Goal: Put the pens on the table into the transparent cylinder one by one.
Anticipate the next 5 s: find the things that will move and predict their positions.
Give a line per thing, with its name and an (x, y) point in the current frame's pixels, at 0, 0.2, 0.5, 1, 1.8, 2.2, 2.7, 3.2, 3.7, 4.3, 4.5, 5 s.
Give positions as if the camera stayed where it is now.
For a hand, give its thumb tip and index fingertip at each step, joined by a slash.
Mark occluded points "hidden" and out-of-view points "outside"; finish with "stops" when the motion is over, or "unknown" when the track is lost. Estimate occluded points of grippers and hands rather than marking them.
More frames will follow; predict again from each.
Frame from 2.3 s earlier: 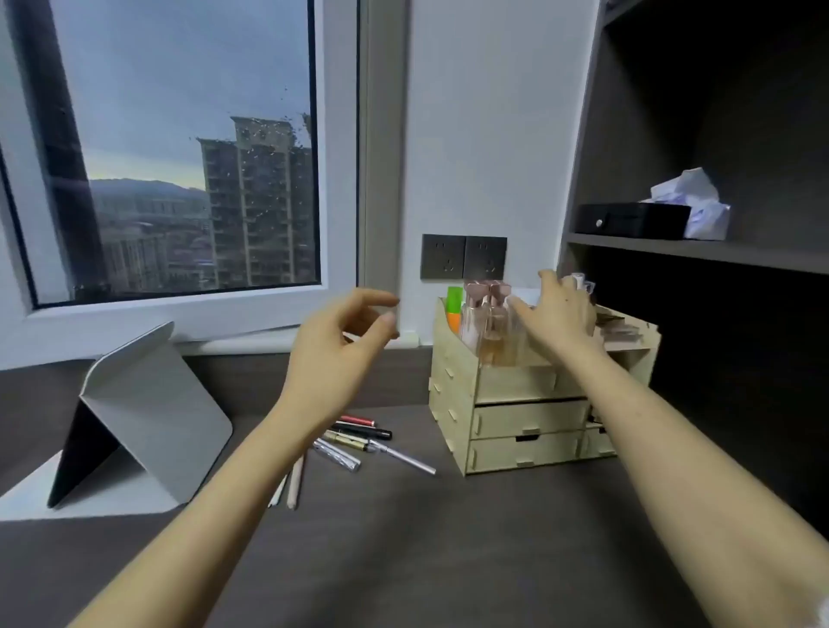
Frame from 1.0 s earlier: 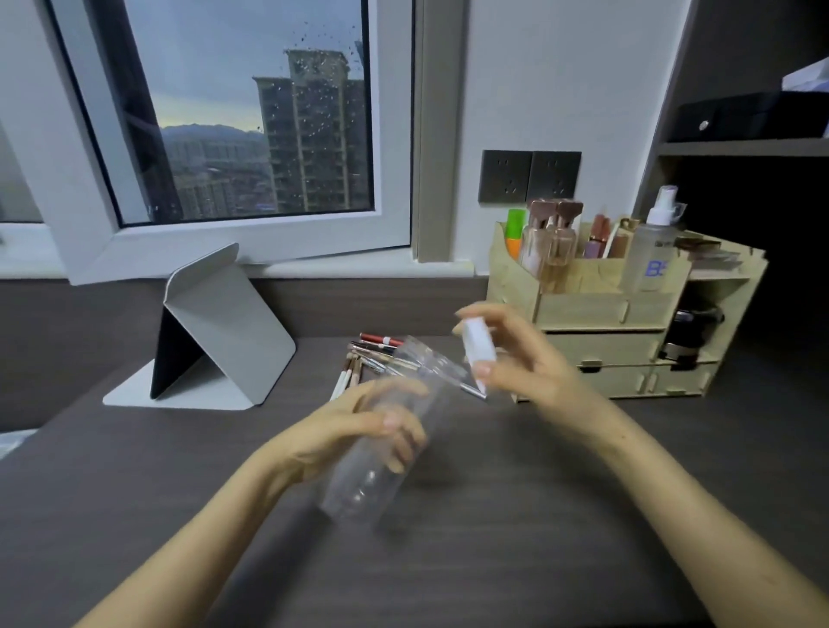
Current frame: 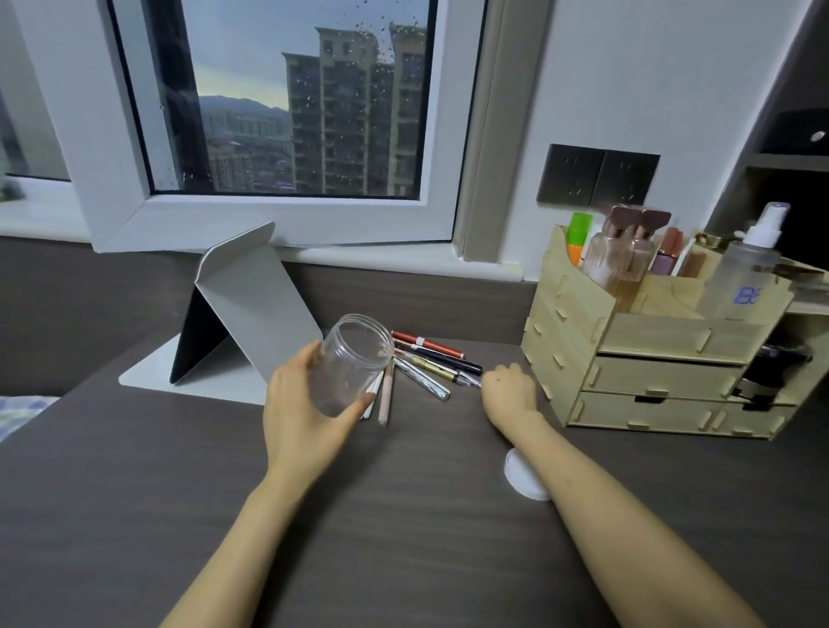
slim silver pen: (464, 377) (497, 334) (418, 339) hidden hidden hidden hidden hidden hidden hidden hidden hidden
thick shiny silver pen: (422, 378) (422, 378) (422, 378) (422, 378) (406, 358) (426, 311) hidden hidden hidden hidden hidden hidden
red pen with white band: (427, 344) (427, 344) (427, 344) (427, 344) (427, 344) (427, 344) (427, 344) (413, 338) (430, 298) (358, 373) (343, 388) (343, 385)
pale pink pen: (386, 394) (386, 394) (386, 394) (386, 394) (386, 394) (386, 394) (386, 394) (386, 394) (386, 394) (386, 394) (386, 394) (420, 406)
left hand: (369, 397)/(323, 343) (367, 391)/(326, 341) (367, 398)/(330, 343) (347, 392)/(312, 342) (347, 388)/(305, 340) (360, 393)/(325, 342) (356, 394)/(322, 344) (345, 391)/(307, 341) (349, 391)/(312, 341) (349, 400)/(322, 348) (344, 397)/(317, 346) (344, 399)/(315, 346)
right hand: (499, 386)/(493, 379) (506, 346)/(507, 350) (424, 335)/(439, 327) (434, 354)/(421, 364) (424, 360)/(434, 357) (414, 314)/(421, 303) (400, 344)/(375, 358) (441, 336)/(436, 336) (440, 312)/(448, 307) (365, 362)/(351, 371) (399, 334)/(384, 344) (410, 387)/(416, 381)

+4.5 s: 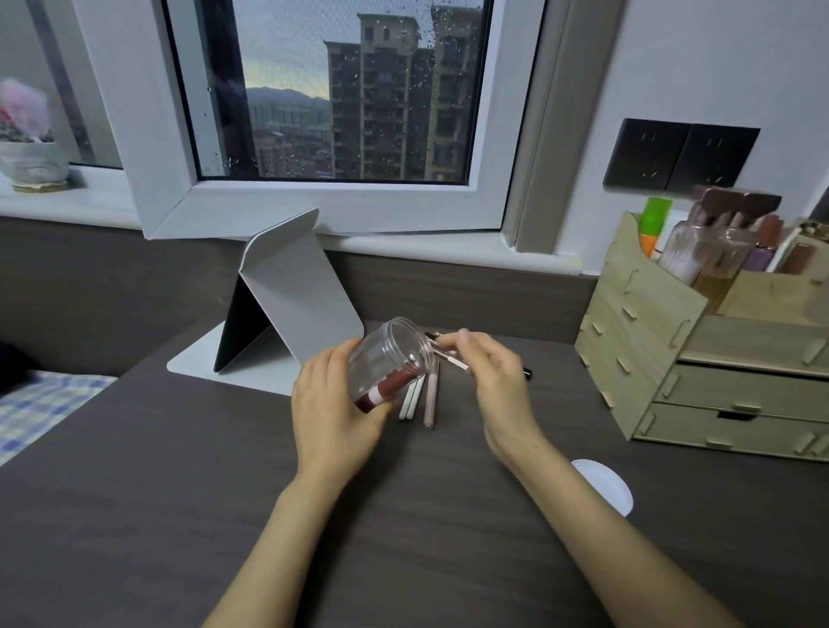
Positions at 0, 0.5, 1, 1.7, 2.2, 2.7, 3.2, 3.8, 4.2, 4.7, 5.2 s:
transparent plastic cylinder: (386, 365) (385, 364) (397, 370) (383, 363) (385, 364) (401, 374) (398, 372) (388, 365) (394, 368) (397, 375) (379, 363)
red pen with white band: (387, 387) (386, 385) (394, 393) (381, 382) (382, 384) (400, 396) (397, 396) (387, 384) (392, 390) (400, 402) hidden
pale pink pen: (431, 394) (466, 407) (436, 344) (379, 370) (381, 372) hidden hidden hidden hidden hidden hidden
thick black pen: (525, 373) (525, 373) (493, 359) (477, 352) (485, 346) (487, 300) (390, 380) (374, 365) hidden hidden hidden
slim black pencil: (458, 348) (458, 348) (458, 348) (458, 348) (458, 348) (458, 348) (458, 348) (455, 347) (525, 300) (442, 358) (370, 372)
left hand: (388, 397)/(361, 342) (388, 399)/(359, 341) (402, 399)/(369, 346) (387, 395)/(356, 341) (387, 398)/(357, 341) (409, 405)/(376, 349) (408, 406)/(372, 347) (396, 399)/(360, 344) (401, 402)/(366, 345) (413, 409)/(377, 350) (393, 396)/(350, 343)
right hand: (450, 333)/(434, 343) (455, 387)/(461, 381) (452, 334)/(465, 301) (504, 349)/(499, 351) (515, 355)/(513, 356) (468, 304)/(485, 292) (467, 319)/(438, 328) (487, 358)/(480, 365) (480, 317)/(485, 312) (419, 327)/(405, 349) (476, 360)/(476, 365)

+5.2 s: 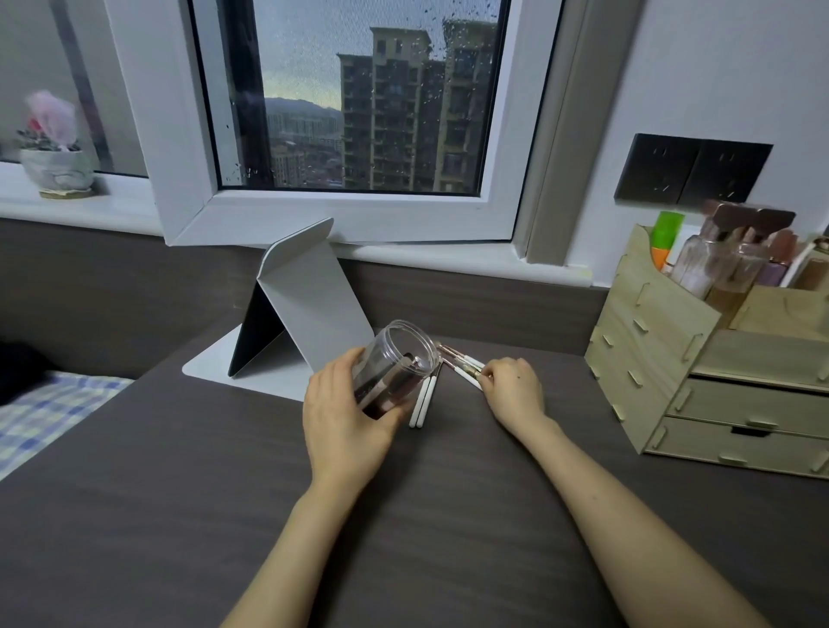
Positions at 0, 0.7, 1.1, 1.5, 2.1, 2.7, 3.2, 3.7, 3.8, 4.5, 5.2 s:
transparent plastic cylinder: (391, 370) (397, 374) (404, 378) (406, 378) (379, 366) (399, 376) (389, 370) (392, 372) (392, 371) (409, 382) (388, 372)
gold pen with clear cap: (468, 368) (485, 334) (453, 325) hidden hidden hidden hidden hidden hidden hidden hidden
white makeup brush: (462, 374) (462, 374) (462, 374) (462, 374) (459, 362) (409, 359) (374, 384) hidden hidden hidden hidden
white makeup brush: (466, 359) (466, 359) (466, 359) (466, 359) (466, 359) (466, 359) (475, 348) (476, 356) (477, 359) (431, 354) (378, 385)
left hand: (404, 404)/(363, 350) (410, 406)/(369, 352) (415, 412)/(379, 355) (412, 414)/(377, 356) (397, 396)/(349, 347) (413, 408)/(375, 353) (404, 401)/(357, 350) (405, 403)/(362, 351) (406, 403)/(363, 352) (420, 411)/(385, 357) (403, 401)/(357, 350)
right hand: (486, 370)/(486, 374) (489, 339)/(491, 339) (445, 323)/(465, 284) (463, 332)/(448, 323) (484, 371)/(479, 364) (420, 327)/(417, 353) (498, 350)/(498, 348) (505, 364)/(504, 361) (504, 369)/(504, 368) (432, 339)/(426, 335) (480, 363)/(486, 357)

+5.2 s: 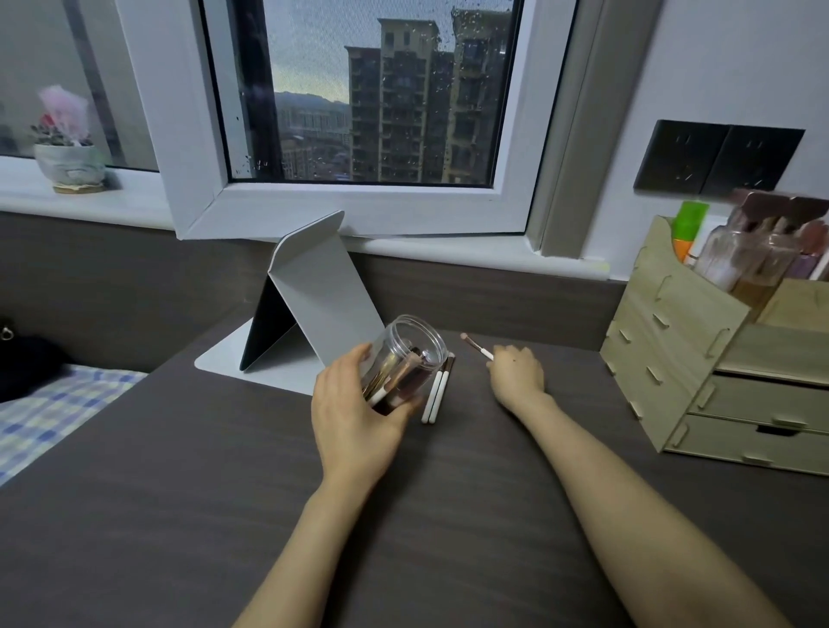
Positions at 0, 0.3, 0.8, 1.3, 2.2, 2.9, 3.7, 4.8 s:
transparent plastic cylinder: (400, 366) (406, 368) (416, 374) (407, 370) (401, 367) (414, 377) (397, 364) (423, 376)
white makeup brush: (486, 352) (485, 355) (449, 334) (397, 378) hidden hidden hidden hidden
white makeup brush: (440, 390) (440, 390) (440, 390) (440, 390) (509, 376) (416, 375) (385, 373) hidden
white makeup brush: (433, 391) (433, 391) (433, 391) (433, 391) (433, 391) (433, 391) (465, 402) hidden
left hand: (416, 396)/(369, 345) (418, 399)/(375, 346) (428, 406)/(389, 350) (420, 404)/(378, 349) (416, 401)/(371, 347) (428, 409)/(390, 354) (418, 398)/(368, 345) (446, 414)/(399, 356)
right hand: (493, 358)/(498, 352) (502, 364)/(501, 358) (449, 322)/(442, 331) (508, 300)/(463, 320) (520, 352)/(530, 316) (459, 335)/(443, 331) (457, 380)/(466, 365) (526, 354)/(513, 350)

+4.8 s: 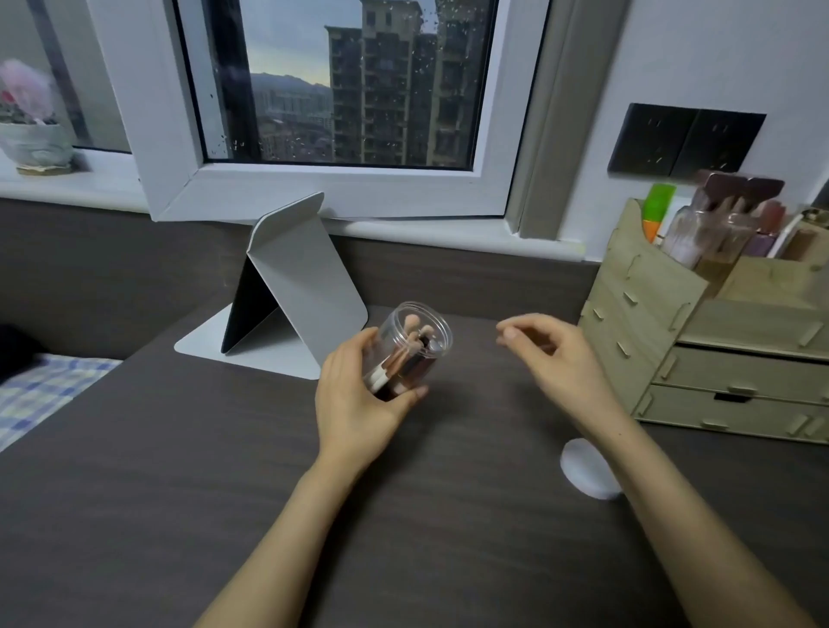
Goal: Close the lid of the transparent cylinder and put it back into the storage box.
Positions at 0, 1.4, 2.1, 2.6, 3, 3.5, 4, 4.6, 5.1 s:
transparent plastic cylinder: (403, 352) (490, 457) (510, 489) (505, 426) (512, 427) (728, 274) outside (798, 256) (796, 265)
white round lid: (589, 469) (590, 354) (650, 391) (609, 422) (617, 424) outside outside outside outside
red pen with white band: hidden (483, 465) (506, 478) (518, 456) (524, 458) hidden hidden (810, 278) (810, 282)
left hand: (425, 389)/(379, 334) (530, 452)/(512, 404) (528, 459)/(546, 453) (532, 481)/(501, 409) (539, 482)/(511, 405) (764, 331)/(718, 206) (773, 254)/outside (757, 262)/(770, 212) (730, 255)/(746, 204)
right hand: (501, 328)/(488, 326) (585, 334)/(524, 332) (630, 398)/(545, 359) (566, 407)/(526, 329) (547, 426)/(531, 357) (737, 244)/(806, 165) outside (775, 201)/(790, 190) (806, 180)/outside

